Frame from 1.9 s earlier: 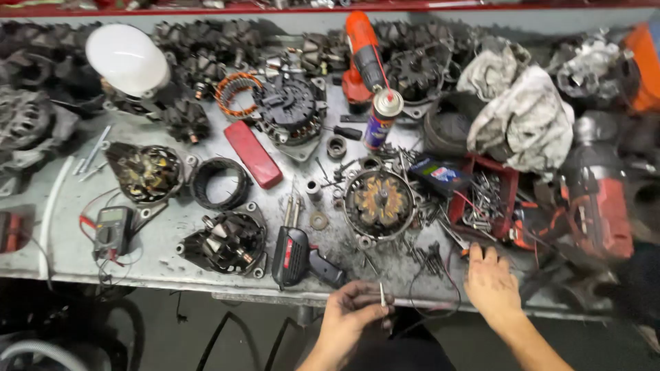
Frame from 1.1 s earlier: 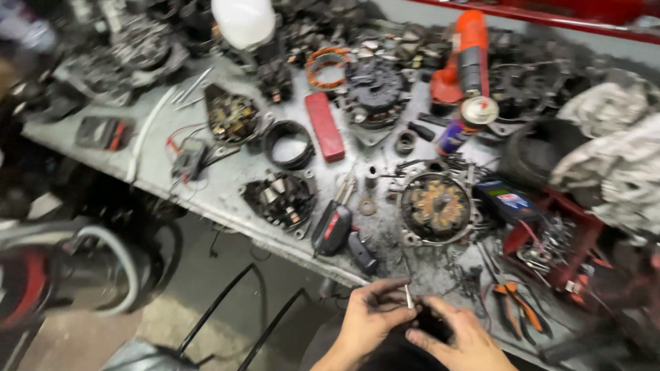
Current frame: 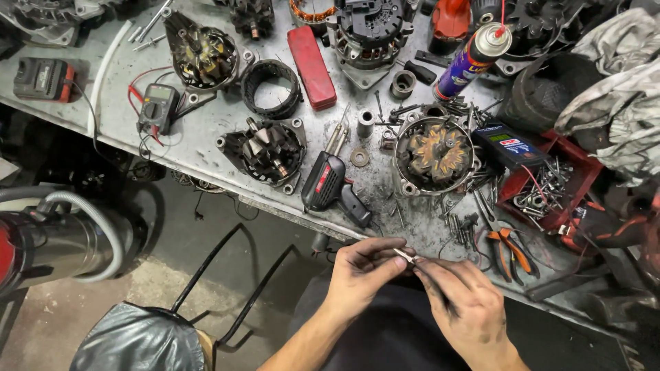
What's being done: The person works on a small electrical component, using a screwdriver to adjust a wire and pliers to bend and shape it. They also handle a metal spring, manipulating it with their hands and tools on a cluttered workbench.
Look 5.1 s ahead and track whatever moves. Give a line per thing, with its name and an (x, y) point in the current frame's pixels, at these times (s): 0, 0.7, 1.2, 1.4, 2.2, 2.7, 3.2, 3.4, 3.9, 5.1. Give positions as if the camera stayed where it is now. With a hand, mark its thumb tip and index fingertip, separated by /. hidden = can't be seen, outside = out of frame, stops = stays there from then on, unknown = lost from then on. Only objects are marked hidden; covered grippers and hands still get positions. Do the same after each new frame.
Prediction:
metal alligator clip on a thin wire: (405, 256) (405, 297) (408, 290) (406, 293) (417, 293) (442, 300) (445, 285) (444, 290) stops
dark-handled screwdriver: (422, 73) (422, 73) (405, 61) (404, 63) (475, 119) (526, 324) (494, 337) (486, 338) outside (531, 359)
left hand: (399, 264)/(403, 243) (400, 311)/(417, 291) (403, 302)/(409, 280) (398, 300)/(404, 289) (410, 297)/(428, 282) (437, 304)/(452, 290) (439, 289)/(453, 280) (438, 292)/(457, 276) (438, 298)/(458, 287) (440, 294)/(459, 282)
right hand: (421, 276)/(421, 260) (476, 196)/(494, 176) (421, 69)/(421, 61) (423, 68)/(422, 67) (476, 147)/(467, 140) (495, 325)/(504, 302) (455, 334)/(490, 323) (447, 341)/(480, 326) outside/(542, 360) (499, 341)/(520, 350)

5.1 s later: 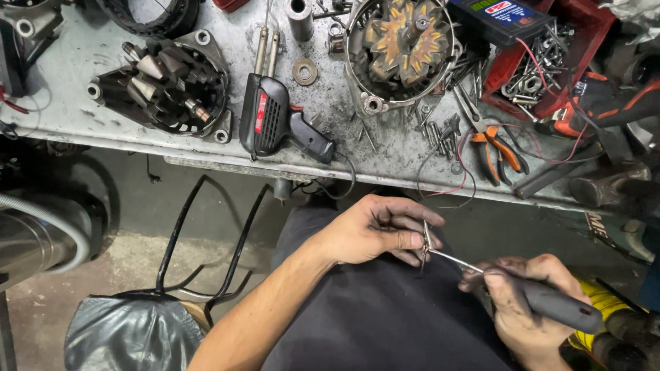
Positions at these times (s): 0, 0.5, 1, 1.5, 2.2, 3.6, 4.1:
metal alligator clip on a thin wire: (427, 237) (427, 238) (424, 233) (423, 232) (423, 232) (421, 248) (415, 253)
dark-handled screwdriver: (526, 291) (527, 289) (522, 302) (539, 289) (523, 289) (499, 316) (472, 302)
left hand: (418, 241)/(439, 221) (419, 242)/(435, 226) (416, 238)/(429, 225) (415, 238)/(425, 226) (416, 239)/(426, 226) (415, 253)/(426, 242) (410, 258)/(422, 247)
right hand: (489, 278)/(514, 282) (492, 273)/(510, 273) (498, 291)/(488, 266) (506, 270)/(503, 260) (493, 263)/(492, 257) (478, 274)/(488, 270) (458, 266)/(463, 265)

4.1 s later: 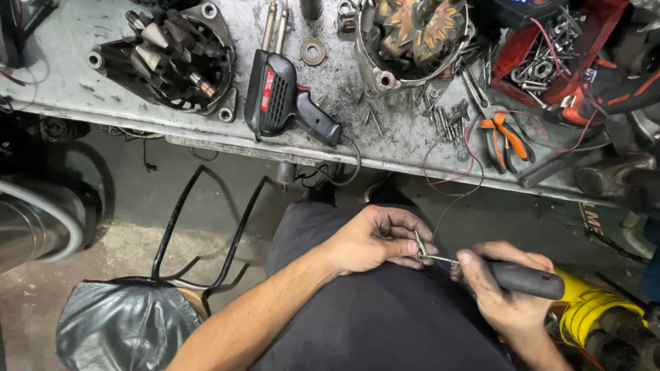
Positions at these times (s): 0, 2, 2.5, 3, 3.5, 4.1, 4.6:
metal alligator clip on a thin wire: (421, 245) (385, 156) (378, 159) (330, 190) (384, 198) (431, 204) (445, 208)
dark-handled screwdriver: (500, 273) (517, 91) stops
left hand: (416, 250)/(428, 239) (383, 167)/(381, 139) (383, 174)/(377, 135) (332, 203)/(326, 171) (384, 212)/(385, 181) (431, 217)/(430, 185) (445, 217)/(449, 194)
right hand: (464, 258)/(469, 257) (397, 187)/(401, 179) (407, 206)/(402, 187) (386, 209)/(384, 195) (437, 189)/(439, 168) (427, 32)/(433, 32) outside

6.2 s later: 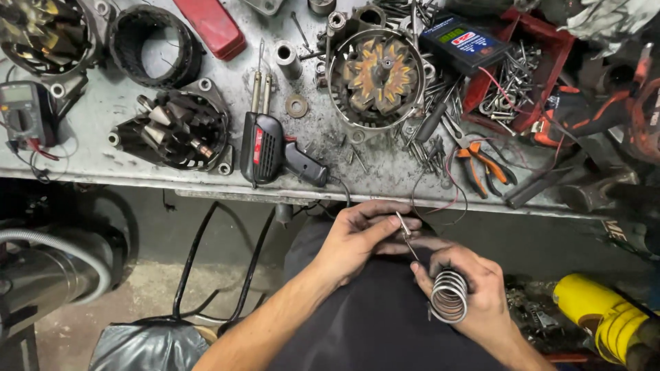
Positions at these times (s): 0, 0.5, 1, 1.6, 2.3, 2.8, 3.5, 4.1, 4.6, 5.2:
metal alligator clip on a thin wire: (403, 226) (406, 224) (410, 229) (404, 232) (405, 240) (411, 245) (409, 249) (408, 239) (411, 244) (416, 246)
metal coil spring: (449, 296) (482, 266) (446, 231) (483, 262) (457, 267) (461, 270) (475, 278) (434, 289) (437, 287) (458, 286)
left hand: (394, 223)/(407, 208) (399, 219)/(413, 208) (402, 227)/(411, 216) (396, 225)/(405, 212) (401, 229)/(413, 217) (407, 237)/(417, 226) (403, 240)/(414, 230) (396, 235)/(404, 222) (399, 245)/(407, 231) (406, 250)/(410, 238)
right hand: (418, 271)/(435, 273) (472, 284)/(484, 246) (412, 248)/(433, 224) (473, 280)/(476, 230) (454, 283)/(447, 245) (454, 285)/(455, 251) (476, 303)/(469, 257) (417, 270)/(421, 252) (422, 269)/(423, 257) (433, 266)/(441, 257)

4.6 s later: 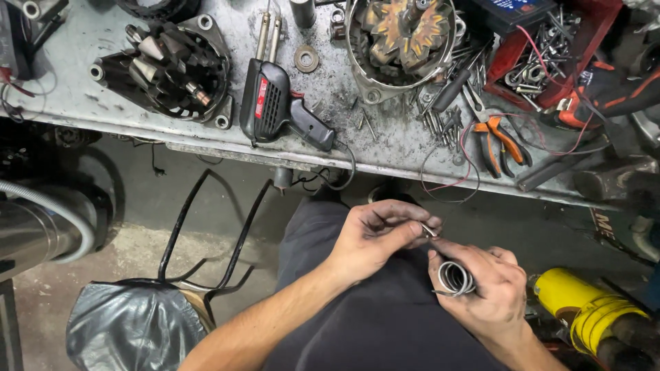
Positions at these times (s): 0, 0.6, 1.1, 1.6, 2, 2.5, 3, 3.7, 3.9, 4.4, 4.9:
metal coil spring: (455, 278) (479, 278) (462, 284) (492, 275) (496, 265) (484, 258) (465, 248) (541, 136) (533, 135) stops
orange-handled long-nose pliers: (489, 126) (489, 126) (489, 126) (489, 126) (489, 126) (489, 126) (489, 126) (490, 130) (490, 130) (537, 167) (515, 252)
left hand: (415, 231)/(425, 217) (424, 236)/(429, 224) (429, 242)/(437, 231) (427, 249)/(426, 228) (436, 248)/(441, 228) (429, 246)/(436, 211) (418, 233)/(423, 209) (420, 237)/(435, 189) (433, 242)/(449, 209) (420, 235)/(442, 212) (427, 236)/(445, 211)
right hand: (437, 258)/(440, 246) (449, 256)/(460, 247) (452, 263)/(452, 244) (448, 261)/(464, 243) (453, 258)/(460, 244) (440, 254)/(448, 246) (424, 258)/(425, 240) (479, 165)/(509, 132) (479, 157)/(502, 127) (539, 184)/(543, 167) (533, 279)/(509, 234)

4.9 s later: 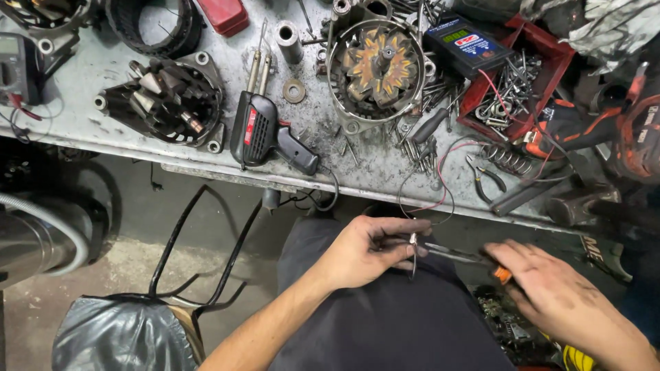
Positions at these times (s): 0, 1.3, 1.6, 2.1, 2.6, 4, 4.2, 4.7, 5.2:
metal alligator clip on a thin wire: (414, 241) (411, 236) (407, 231) (410, 233) (407, 231) (406, 230) (408, 231) (412, 233) (441, 232)
orange-handled long-nose pliers: (495, 266) (484, 243) (484, 243) (483, 242) (484, 249) (488, 266) (472, 261) (451, 261) (519, 260)
left hand: (411, 251)/(427, 227) (410, 261)/(427, 223) (409, 253)/(422, 210) (411, 250)/(427, 221) (408, 253)/(424, 217) (397, 225)/(407, 214) (400, 228)/(411, 217) (399, 232)/(411, 224) (434, 247)/(450, 233)
right hand: (515, 292)/(491, 249) (497, 257)/(475, 225) (505, 262)/(483, 224) (498, 258)/(478, 223) (504, 271)/(485, 242) (496, 283)/(490, 244) (451, 285)/(451, 263) (429, 260)/(432, 241) (470, 259)/(476, 239)

